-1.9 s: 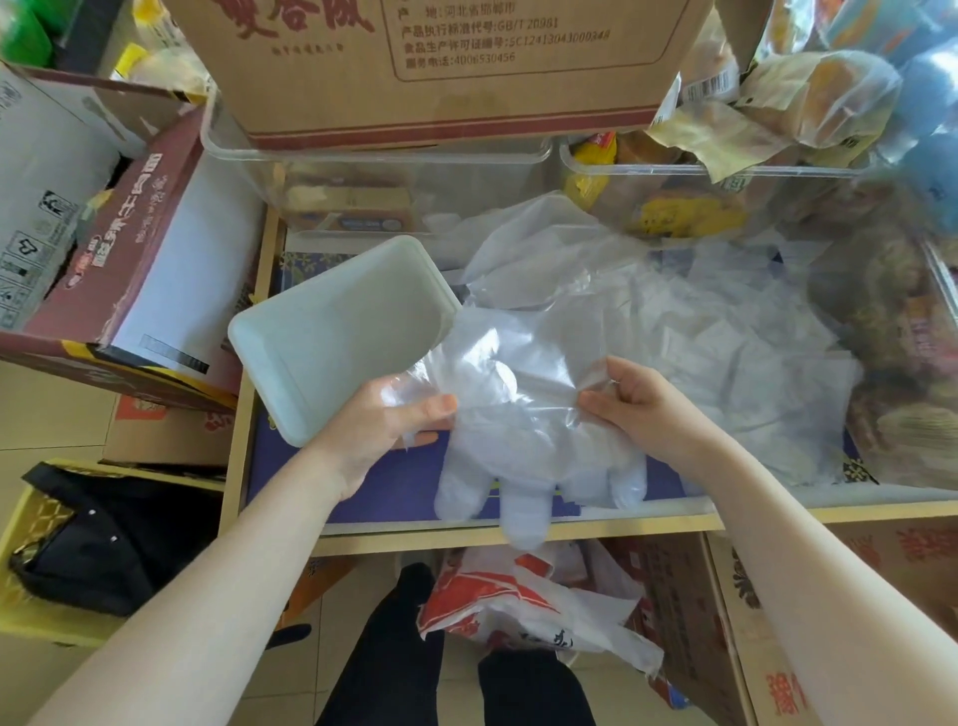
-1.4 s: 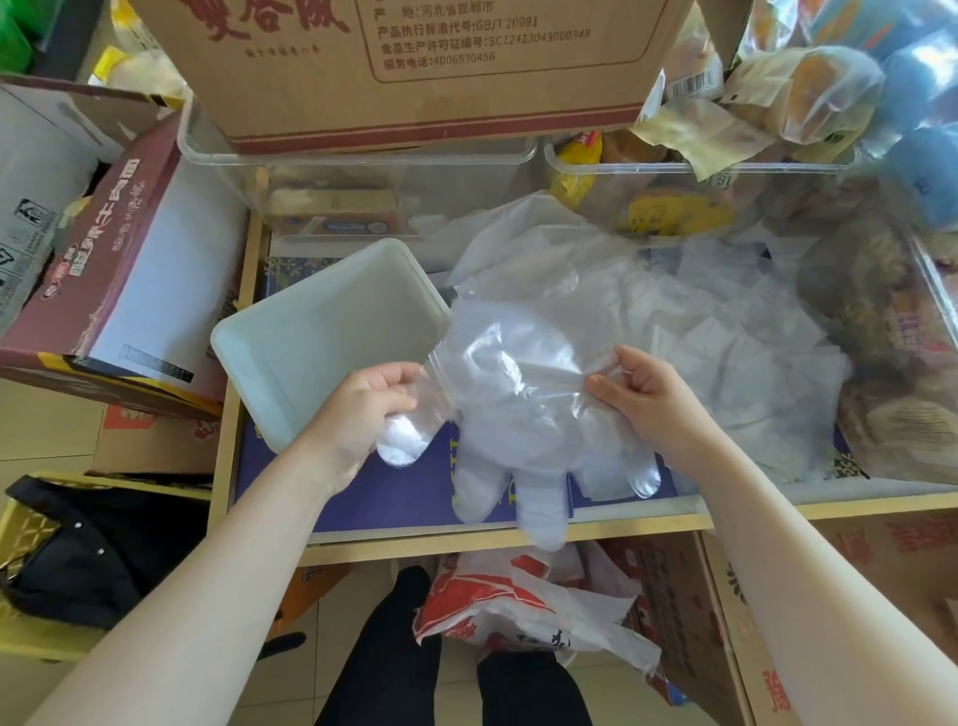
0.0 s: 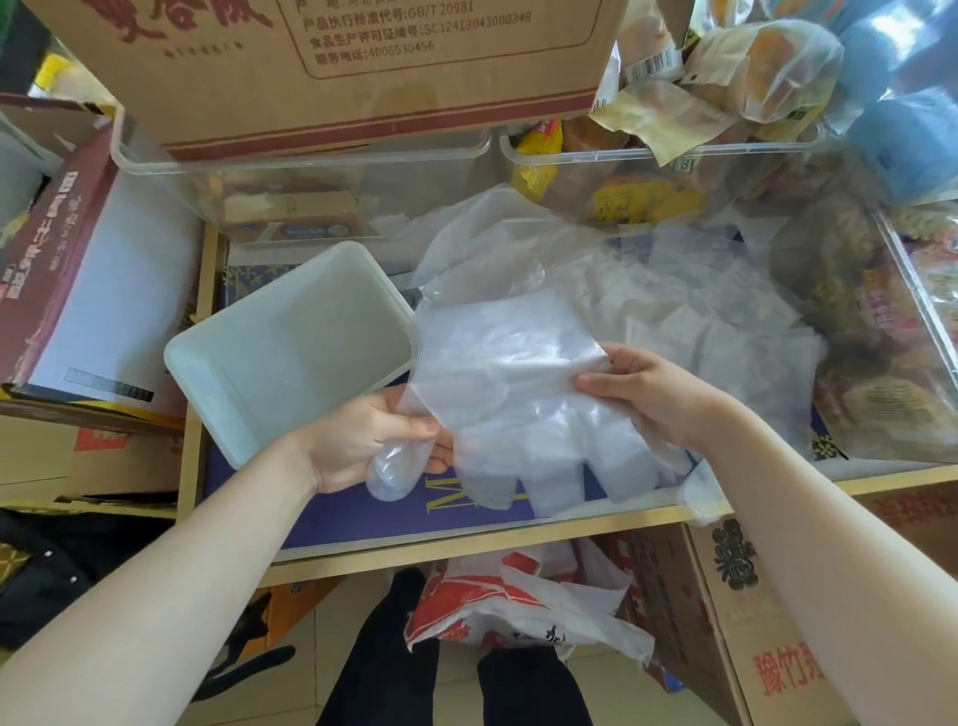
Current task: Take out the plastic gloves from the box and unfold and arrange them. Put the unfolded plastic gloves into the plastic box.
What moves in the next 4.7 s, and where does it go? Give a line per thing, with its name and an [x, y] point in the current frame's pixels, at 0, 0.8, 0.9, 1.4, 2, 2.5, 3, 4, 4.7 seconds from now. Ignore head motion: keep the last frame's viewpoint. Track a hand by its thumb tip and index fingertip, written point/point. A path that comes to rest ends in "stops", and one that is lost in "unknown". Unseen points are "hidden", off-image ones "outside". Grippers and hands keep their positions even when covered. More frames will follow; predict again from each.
white plastic box: [292, 352] [292, 352] [292, 352] [292, 352] [292, 352] [292, 352] [292, 352] [302, 343] [325, 326]
stack of clear plastic gloves: [512, 392] [516, 379] [518, 380] [526, 408] [489, 429] [408, 425] [285, 377] [298, 349] [326, 331]
left hand: [449, 431]/[477, 417] [448, 443]/[459, 402] [445, 451]/[468, 397] [466, 430]/[489, 424] [369, 415]/[420, 427] [382, 407]/[406, 397] [279, 398]/[278, 366] [321, 401]/[278, 344] [346, 383]/[295, 358]
right hand: [574, 382]/[563, 374] [581, 372]/[562, 378] [588, 368]/[560, 365] [591, 375]/[585, 382] [565, 363]/[552, 394] [489, 392]/[493, 389] [371, 305]/[358, 283] [363, 364]/[366, 311] [375, 339]/[383, 309]

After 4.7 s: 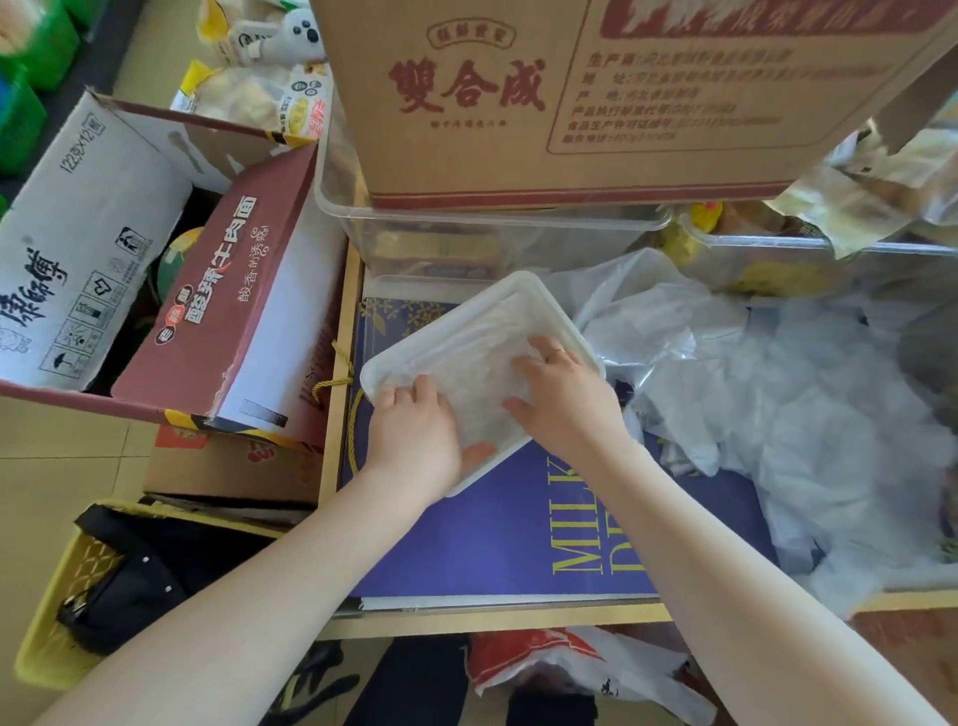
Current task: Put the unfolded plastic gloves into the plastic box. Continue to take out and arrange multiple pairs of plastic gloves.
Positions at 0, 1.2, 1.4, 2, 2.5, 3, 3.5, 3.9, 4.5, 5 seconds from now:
white plastic box: [479, 377] [467, 393] stops
stack of clear plastic gloves: [479, 382] [440, 392] stops
clear plastic glove: hidden [741, 410] [740, 442] [667, 507] [713, 563] [583, 531] [572, 522] [653, 542] [666, 496] [658, 478]
clear plastic glove: hidden hidden hidden hidden [749, 393] [749, 393] [725, 410] [798, 442] [861, 478] [766, 495]
left hand: [484, 432]/[427, 398] [661, 442]/[610, 369] [829, 471]/[738, 427] [678, 527]/[672, 546] [702, 480]/[651, 380] [518, 468]/[533, 487] [521, 436]/[547, 450] [604, 438]/[626, 460] [611, 413]/[639, 435] [618, 405]/[651, 397]
right hand: [515, 390]/[520, 359] [779, 370]/[784, 386] [791, 407]/[780, 418] [697, 493]/[696, 492] [723, 473]/[717, 485] [622, 377]/[640, 343] [687, 333]/[675, 346] [801, 402]/[815, 425] [929, 384]/[912, 393] [638, 448]/[651, 457]

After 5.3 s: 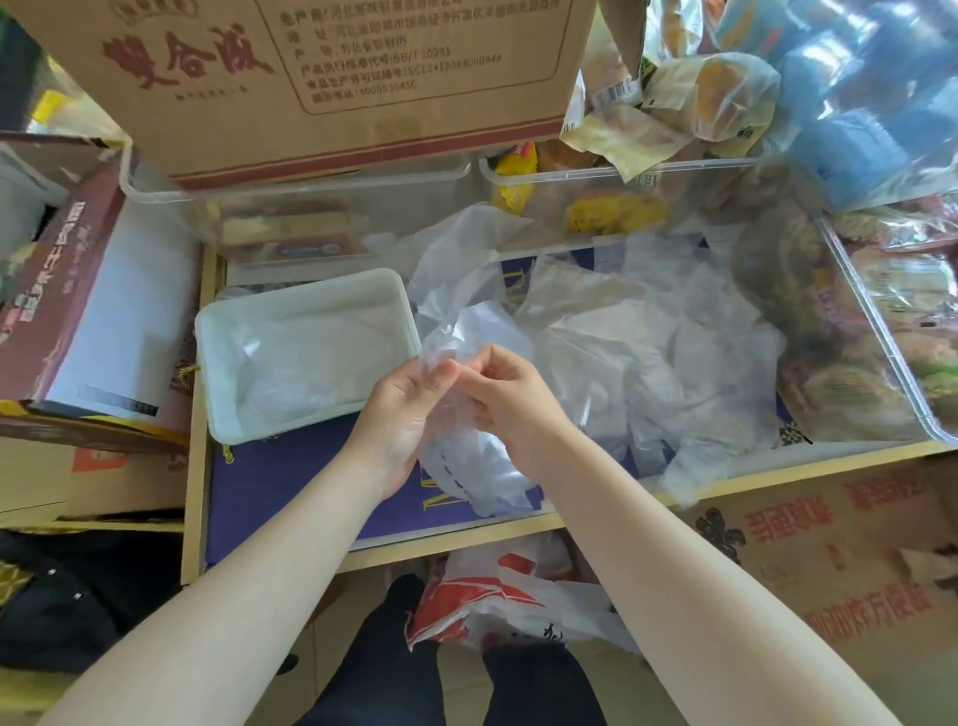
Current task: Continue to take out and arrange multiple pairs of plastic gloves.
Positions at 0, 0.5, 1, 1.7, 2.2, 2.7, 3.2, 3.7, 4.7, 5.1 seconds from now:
clear plastic glove: [472, 427] [488, 400] [475, 408] [468, 418] [364, 428] [379, 414] [450, 469] [443, 395] [492, 417] [497, 408]
clear plastic glove: [476, 412] [497, 391] [487, 394] [471, 406] hidden hidden hidden hidden hidden hidden
clear plastic glove: hidden hidden hidden [457, 280] [457, 280] [493, 307] [587, 376] [621, 360] [510, 387] [510, 384]
left hand: [469, 356]/[474, 365] [438, 348]/[468, 358] [458, 336]/[488, 350] [428, 372]/[438, 383] [302, 371]/[311, 405] [336, 380]/[338, 417] [411, 396]/[423, 419] [382, 338]/[401, 386] [468, 359]/[519, 350] [497, 364]/[522, 364]
right hand: [438, 367]/[474, 381] [513, 339]/[535, 350] [451, 364]/[449, 401] [489, 360]/[487, 359] [447, 323]/[433, 274] [518, 273]/[508, 276] [620, 393]/[623, 381] [680, 317]/[684, 341] [521, 294]/[536, 340] [561, 275]/[543, 336]

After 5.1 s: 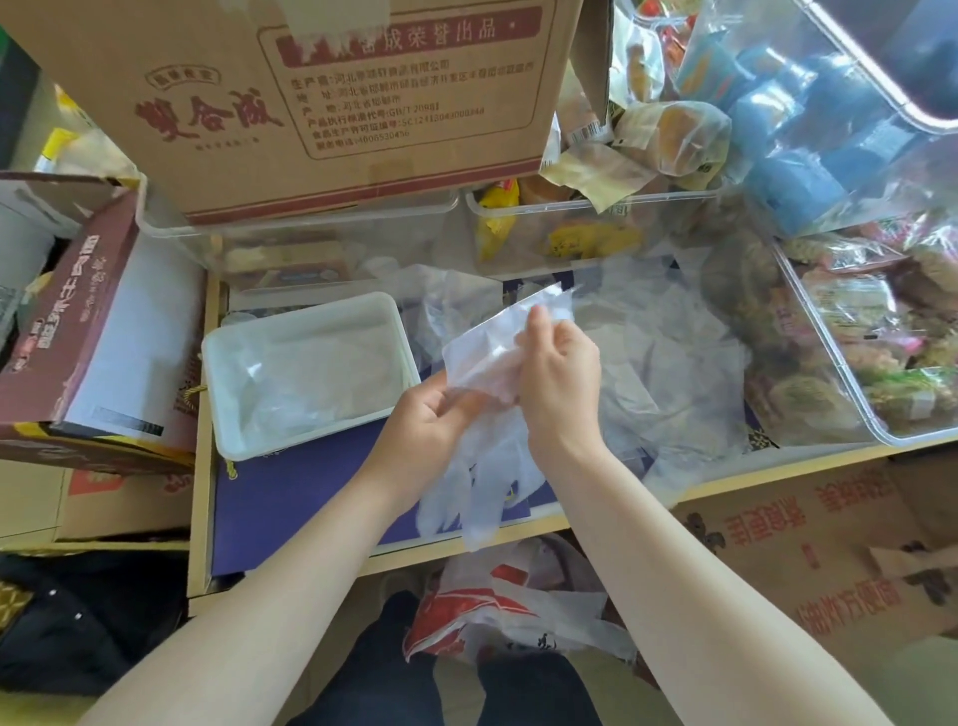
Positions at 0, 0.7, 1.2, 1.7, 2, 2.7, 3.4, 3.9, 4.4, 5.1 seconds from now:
clear plastic glove: [486, 419] [423, 468] [380, 441] [363, 413] [406, 403] [427, 429] [391, 367] [422, 395] [420, 418] [420, 413]
clear plastic glove: [497, 397] [425, 458] hidden hidden hidden hidden hidden hidden hidden hidden
clear plastic glove: [454, 302] [454, 302] [454, 302] [470, 346] [534, 345] [460, 391] [511, 296] [431, 374] [423, 404] [422, 403]
left hand: [486, 379]/[508, 379] [390, 425]/[395, 431] [315, 369]/[330, 390] [304, 357]/[321, 367] [354, 349]/[371, 349] [375, 349]/[393, 357] [342, 308]/[364, 329] [375, 368]/[405, 380] [387, 378]/[405, 379] [350, 348]/[364, 338]
right hand: [541, 299]/[526, 354] [465, 388]/[486, 398] [452, 352]/[458, 312] [487, 300]/[486, 307] [567, 253]/[558, 258] [492, 303]/[497, 322] [581, 237]/[600, 264] [378, 389]/[390, 406] [466, 348]/[473, 329] [467, 370]/[473, 353]

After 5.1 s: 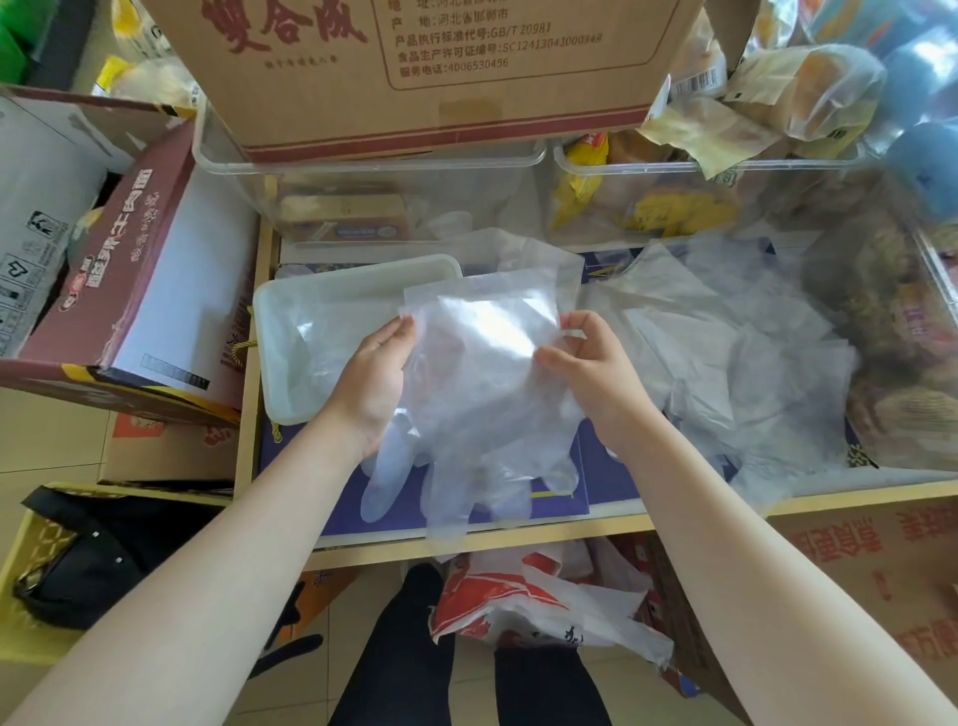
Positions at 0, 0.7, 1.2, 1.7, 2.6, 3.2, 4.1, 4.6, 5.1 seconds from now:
clear plastic glove: [482, 392] [623, 407] [576, 431] [560, 406] [555, 404] [556, 406] [551, 400] [547, 404] [609, 402]
clear plastic glove: [488, 382] [620, 405] [571, 427] [548, 412] [547, 402] [548, 403] [544, 405] [539, 406] [578, 406]
left hand: [414, 314]/[426, 304] [580, 382]/[587, 353] [510, 395]/[529, 403] [505, 381]/[515, 376] [488, 332]/[515, 353] [488, 351]/[526, 356] [483, 339]/[512, 342] [507, 326]/[537, 332] [506, 319]/[521, 330]
right hand: [537, 349]/[545, 331] [583, 337]/[605, 337] [544, 422]/[543, 406] [524, 328]/[508, 324] [556, 305]/[543, 295] [530, 315]/[520, 315] [549, 316]/[548, 319] [501, 315]/[513, 300] [581, 343]/[588, 350]

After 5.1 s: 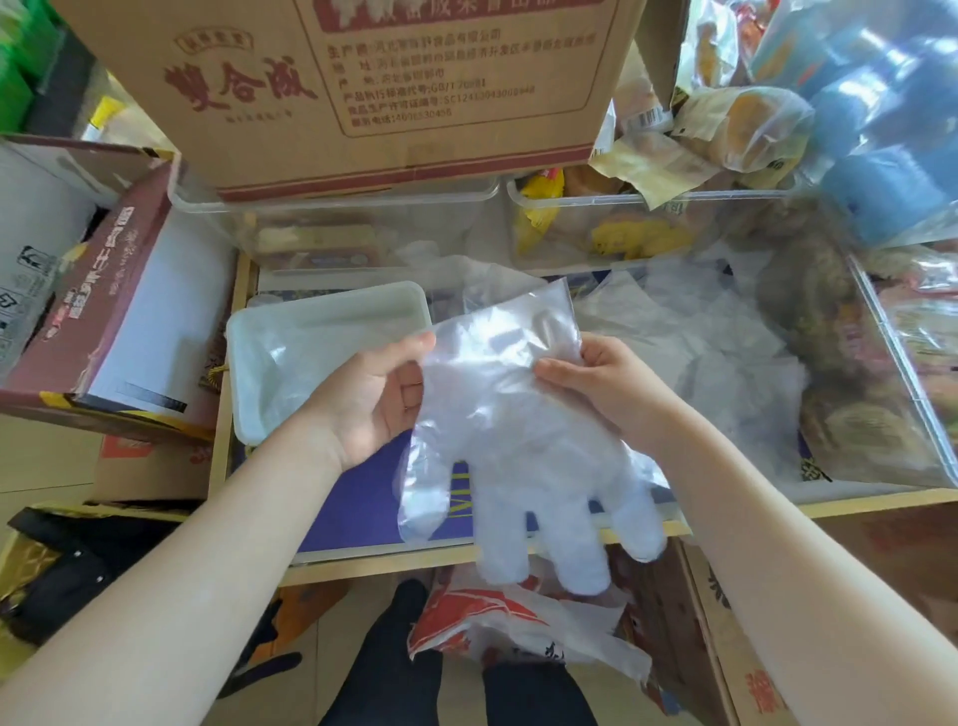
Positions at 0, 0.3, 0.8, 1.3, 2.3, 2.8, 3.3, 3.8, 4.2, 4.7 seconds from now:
clear plastic glove: [516, 427] [484, 430] [380, 420] [413, 399] [478, 418] [504, 405] [504, 405] [504, 405] [504, 405] [438, 375]
clear plastic glove: [521, 427] [491, 430] hidden hidden hidden hidden hidden hidden hidden hidden
clear plastic glove: [494, 284] [494, 284] [494, 284] [534, 345] [676, 318] [630, 394] [590, 461] [482, 436] [460, 407] [466, 411]
left hand: [452, 345]/[465, 356] [424, 383]/[435, 380] [318, 364]/[320, 379] [352, 350]/[365, 353] [417, 347]/[387, 284] [601, 338]/[596, 354] [536, 408]/[544, 416] [462, 395]/[421, 421] [409, 345]/[386, 343] [440, 337]/[416, 355]
right hand: [528, 366]/[534, 373] [501, 378]/[503, 387] [491, 338]/[486, 292] [550, 303]/[538, 284] [712, 279]/[697, 269] unknown

